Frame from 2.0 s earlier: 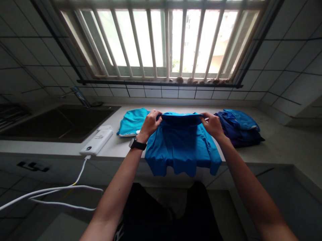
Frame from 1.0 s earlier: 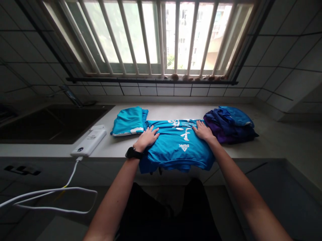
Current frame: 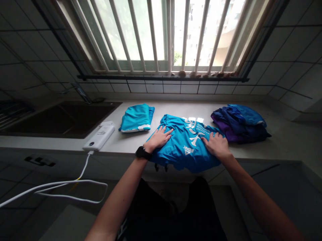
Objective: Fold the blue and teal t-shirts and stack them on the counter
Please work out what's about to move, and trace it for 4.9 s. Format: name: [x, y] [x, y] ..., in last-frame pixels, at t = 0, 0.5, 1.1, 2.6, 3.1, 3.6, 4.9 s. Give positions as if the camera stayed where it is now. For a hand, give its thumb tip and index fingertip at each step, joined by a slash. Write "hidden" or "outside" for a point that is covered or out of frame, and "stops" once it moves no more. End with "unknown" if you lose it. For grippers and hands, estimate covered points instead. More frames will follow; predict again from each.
teal-blue t-shirt with white calligraphy print: [185, 143] [189, 140] [182, 137] [181, 135] [179, 137] [180, 138] [173, 137]
left hand: [171, 136]/[172, 130] [173, 122]/[170, 119] [173, 125]/[171, 118] [154, 139]/[161, 138] [154, 159]/[164, 149] [152, 132]/[151, 125] [181, 145]/[170, 144]
right hand: [203, 136]/[211, 134] [213, 135]/[214, 141] [186, 127]/[186, 121] [187, 145]/[185, 147] [202, 164]/[191, 150] [214, 141]/[209, 131] [181, 134]/[180, 128]

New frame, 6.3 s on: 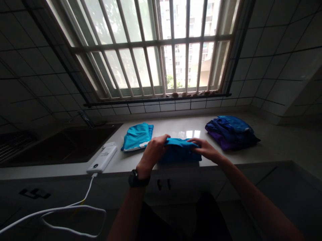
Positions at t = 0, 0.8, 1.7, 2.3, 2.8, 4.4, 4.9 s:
teal-blue t-shirt with white calligraphy print: [179, 149] [178, 149] [176, 151] [140, 140] [138, 139] stops
left hand: [166, 144]/[171, 137] [173, 151]/[173, 145] [171, 151]/[165, 138] [140, 137]/[135, 130] [145, 137]/[138, 133] [157, 143]/[155, 138] [157, 143]/[155, 138]
right hand: [190, 148]/[186, 144] [184, 147]/[184, 141] [176, 147]/[180, 145] [152, 148]/[151, 143] [168, 150]/[164, 149] unknown

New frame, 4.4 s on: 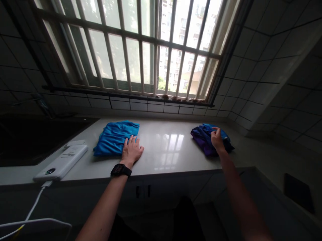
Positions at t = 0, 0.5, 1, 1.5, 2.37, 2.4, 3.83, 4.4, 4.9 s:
blue Yantai Marathon t-shirt: hidden [213, 131] [213, 132] [208, 126] [161, 150] [161, 151] [160, 151] [172, 137] [169, 138]
left hand: [140, 146]/[139, 139] [140, 146]/[139, 139] [140, 146]/[139, 139] [140, 146]/[139, 140] [140, 146]/[139, 140] [140, 146]/[139, 140] [144, 132]/[145, 132] [156, 138]/[157, 139] [123, 130]/[125, 128]

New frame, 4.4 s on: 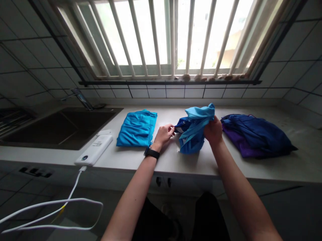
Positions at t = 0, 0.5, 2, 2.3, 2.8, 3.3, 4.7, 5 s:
blue Yantai Marathon t-shirt: [194, 129] [190, 131] [189, 141] [189, 143] [189, 147] [195, 144] [180, 137] [186, 132]
left hand: [176, 129]/[176, 130] [140, 120]/[142, 118] [166, 122]/[169, 118] [162, 123]/[164, 125] [171, 125]/[170, 132] [185, 140]/[180, 132] [143, 108]/[138, 102] [168, 122]/[163, 107]

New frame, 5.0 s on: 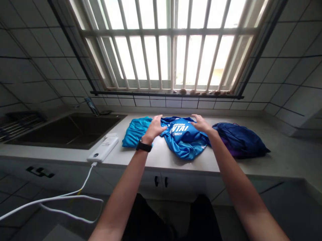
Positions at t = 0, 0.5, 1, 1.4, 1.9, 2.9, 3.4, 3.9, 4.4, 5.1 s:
blue Yantai Marathon t-shirt: [182, 136] [181, 139] [182, 141] [180, 144] [186, 146] [180, 150] [180, 156] [180, 169] [177, 167] [176, 156]
left hand: [167, 128]/[163, 115] [166, 140]/[166, 146] [160, 135]/[161, 136] [131, 126]/[134, 124] [171, 161]/[170, 156] [158, 161]/[159, 156] [163, 150]/[162, 145] [160, 150]/[159, 146] [144, 140]/[145, 141] [150, 142]/[143, 136]
right hand: [190, 123]/[190, 116] [190, 143]/[189, 141] [202, 152]/[206, 154] [202, 150]/[201, 148] [218, 144]/[216, 138] [202, 155]/[198, 155] [192, 144]/[192, 138] unknown

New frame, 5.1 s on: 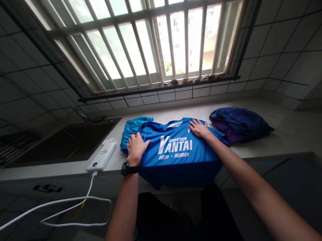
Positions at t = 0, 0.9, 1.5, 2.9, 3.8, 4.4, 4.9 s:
left hand: [148, 141]/[140, 136] [163, 131]/[163, 127] [166, 133]/[167, 128] [167, 134]/[168, 128] [138, 136]/[131, 132] [124, 138]/[124, 141] [150, 131]/[147, 122]
right hand: [190, 126]/[190, 122] [179, 130]/[178, 125] [189, 121]/[186, 123] [189, 135]/[187, 129] [185, 131]/[184, 127] stops

